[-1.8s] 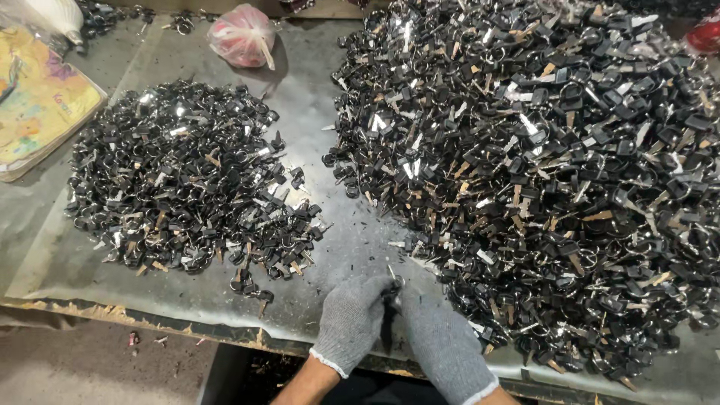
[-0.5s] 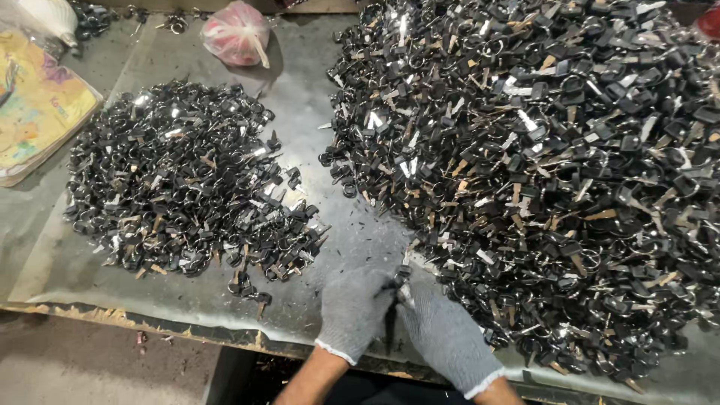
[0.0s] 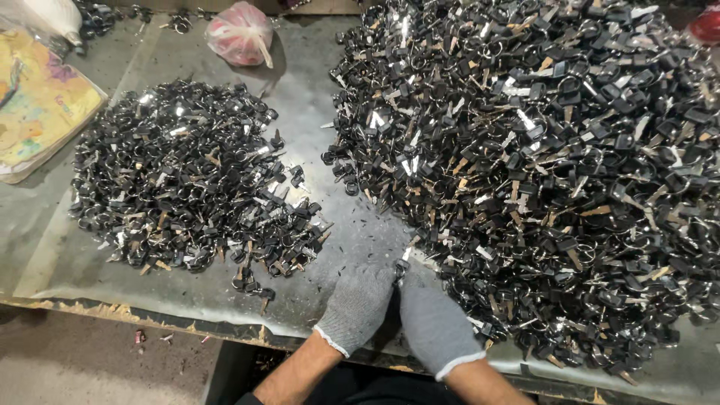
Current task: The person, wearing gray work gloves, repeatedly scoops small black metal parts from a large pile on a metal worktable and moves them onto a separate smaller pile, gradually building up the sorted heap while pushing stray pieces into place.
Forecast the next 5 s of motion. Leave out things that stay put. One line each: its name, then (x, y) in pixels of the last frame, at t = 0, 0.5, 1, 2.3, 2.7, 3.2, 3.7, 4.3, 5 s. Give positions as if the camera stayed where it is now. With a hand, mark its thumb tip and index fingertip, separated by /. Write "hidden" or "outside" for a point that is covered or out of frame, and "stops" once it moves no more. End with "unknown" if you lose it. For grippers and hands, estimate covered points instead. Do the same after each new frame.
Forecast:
black-headed keys on a ring: hidden hidden hidden hidden (399, 285) (395, 276) (396, 273) (399, 262) (400, 278)
left hand: (385, 289)/(390, 272) (385, 290)/(387, 274) (382, 289)/(386, 270) (382, 297)/(391, 278) (386, 300)/(378, 296) (387, 286)/(391, 269) (384, 290)/(390, 278) (380, 293)/(395, 272) (384, 301)/(387, 297)
right hand: (411, 296)/(415, 268) (409, 297)/(417, 290) (399, 297)/(409, 293) (411, 304)/(413, 257) (411, 313)/(418, 274) (419, 306)/(434, 296) (406, 298)/(415, 296) (405, 303)/(415, 267) (405, 306)/(412, 281)

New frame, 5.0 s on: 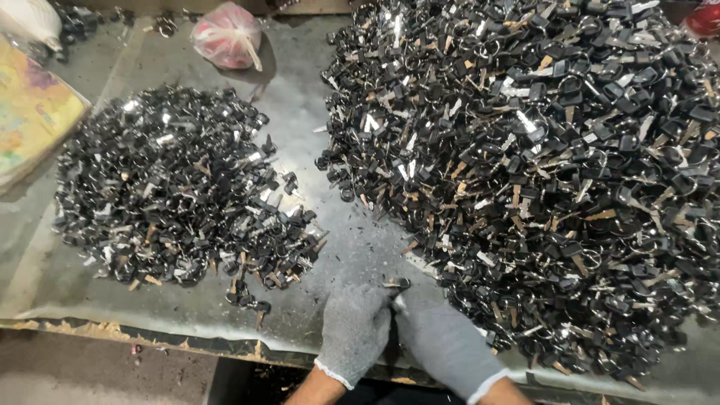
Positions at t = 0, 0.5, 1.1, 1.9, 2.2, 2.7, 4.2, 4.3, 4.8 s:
black-headed keys on a ring: (399, 285) (362, 276) (317, 265) stops
left hand: (384, 309)/(387, 305) (387, 265)/(382, 257) (385, 303)/(384, 272) (383, 300)/(387, 294) (379, 303)/(396, 284) (384, 306)/(382, 297) (386, 297)/(384, 288) (387, 298)/(385, 289) (388, 298)/(390, 292)
right hand: (406, 313)/(412, 287) (410, 315)/(421, 279) (413, 321)/(421, 272) (415, 305)/(420, 290) (407, 307)/(415, 275) (421, 325)/(427, 297) (400, 308)/(412, 291) (405, 313)/(423, 292) (415, 309)/(419, 297)

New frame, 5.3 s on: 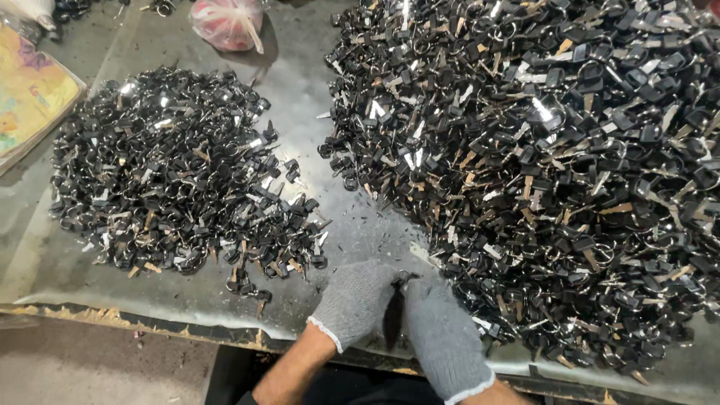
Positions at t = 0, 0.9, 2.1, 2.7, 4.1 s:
black-headed keys on a ring: (402, 278) (404, 276) (400, 261) (404, 278) hidden
left hand: (389, 290)/(392, 281) (386, 295)/(391, 283) (384, 293)/(399, 276) (385, 299)/(383, 298) (404, 288)/(408, 276)
right hand: (418, 310)/(417, 293) (415, 303)/(423, 285) (411, 304)/(415, 271) (416, 315)/(421, 294) (418, 307)/(430, 279)

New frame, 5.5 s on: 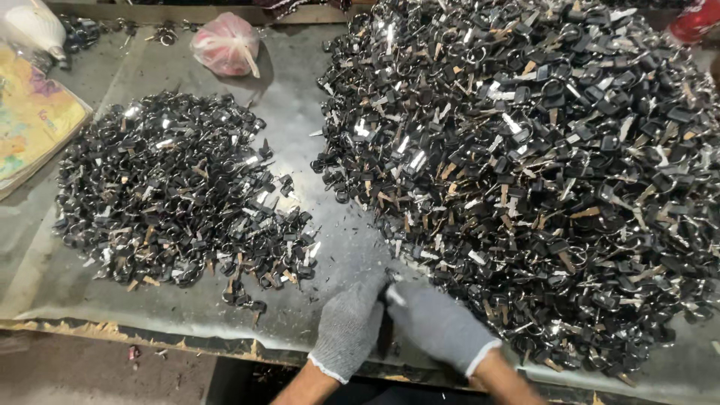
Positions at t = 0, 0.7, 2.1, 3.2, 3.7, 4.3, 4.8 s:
left hand: (377, 299)/(384, 279) (383, 311)/(380, 305) (380, 299)/(380, 289) (379, 300)/(381, 289) (372, 299)/(383, 276) (380, 305)/(376, 302) (381, 306)/(378, 299)
right hand: (396, 308)/(403, 299) (406, 317)/(417, 309) (399, 308)/(405, 286) (402, 301)/(405, 270) (403, 306)/(406, 265) (412, 324)/(413, 292) (412, 310)/(420, 283)

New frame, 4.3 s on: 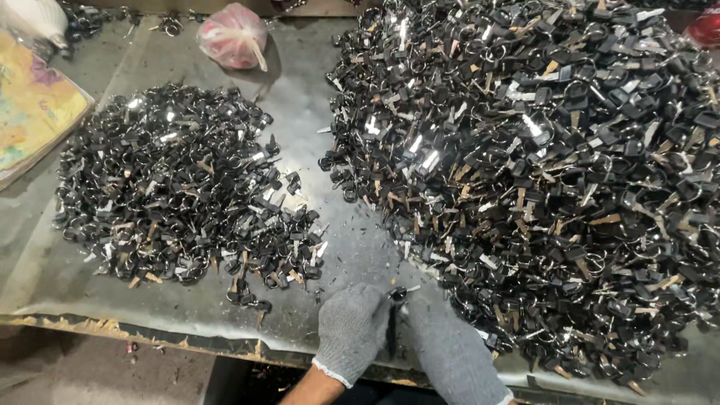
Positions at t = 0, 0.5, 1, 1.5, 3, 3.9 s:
black-headed keys on a ring: (399, 294) (404, 289) (335, 265) stops
black-headed keys on a ring: hidden hidden hidden (367, 226) (401, 291) (394, 292)
left hand: (386, 307)/(381, 303) (387, 307)/(383, 300) (393, 234)/(385, 238) (380, 233)/(373, 225) (390, 310)/(383, 289) (390, 323)/(389, 321)
right hand: (418, 326)/(419, 294) (418, 312)/(427, 285) (407, 313)/(416, 286) (405, 315)/(420, 301) (414, 331)/(424, 306) (425, 316)/(425, 299)

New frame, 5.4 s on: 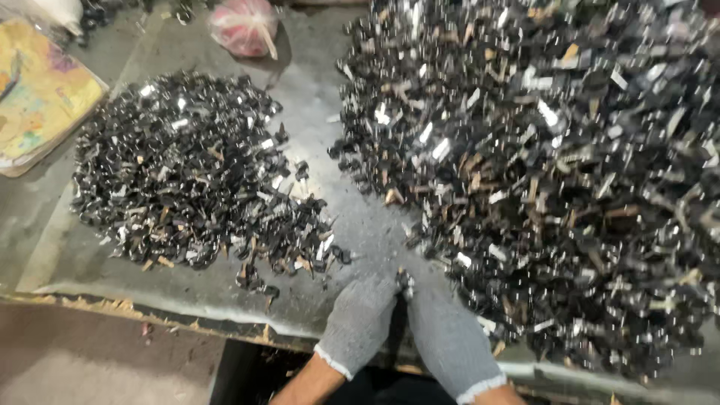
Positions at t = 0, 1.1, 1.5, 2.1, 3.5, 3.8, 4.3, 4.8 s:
black-headed keys on a ring: hidden hidden hidden hidden (433, 278) (422, 281) (408, 279) (412, 276)
left hand: (386, 303)/(392, 285) (387, 313)/(382, 308) (389, 307)/(383, 304) (391, 308)/(384, 305) (420, 275)/(431, 264) (401, 295)/(406, 278) (389, 296)/(394, 284) (387, 301)/(401, 277)
right hand: (420, 301)/(414, 260) (423, 327)/(426, 305) (417, 313)/(422, 282) (424, 319)/(427, 288) (418, 328)/(425, 296) (433, 319)/(450, 306) (421, 311)/(430, 301) (414, 316)/(416, 293)

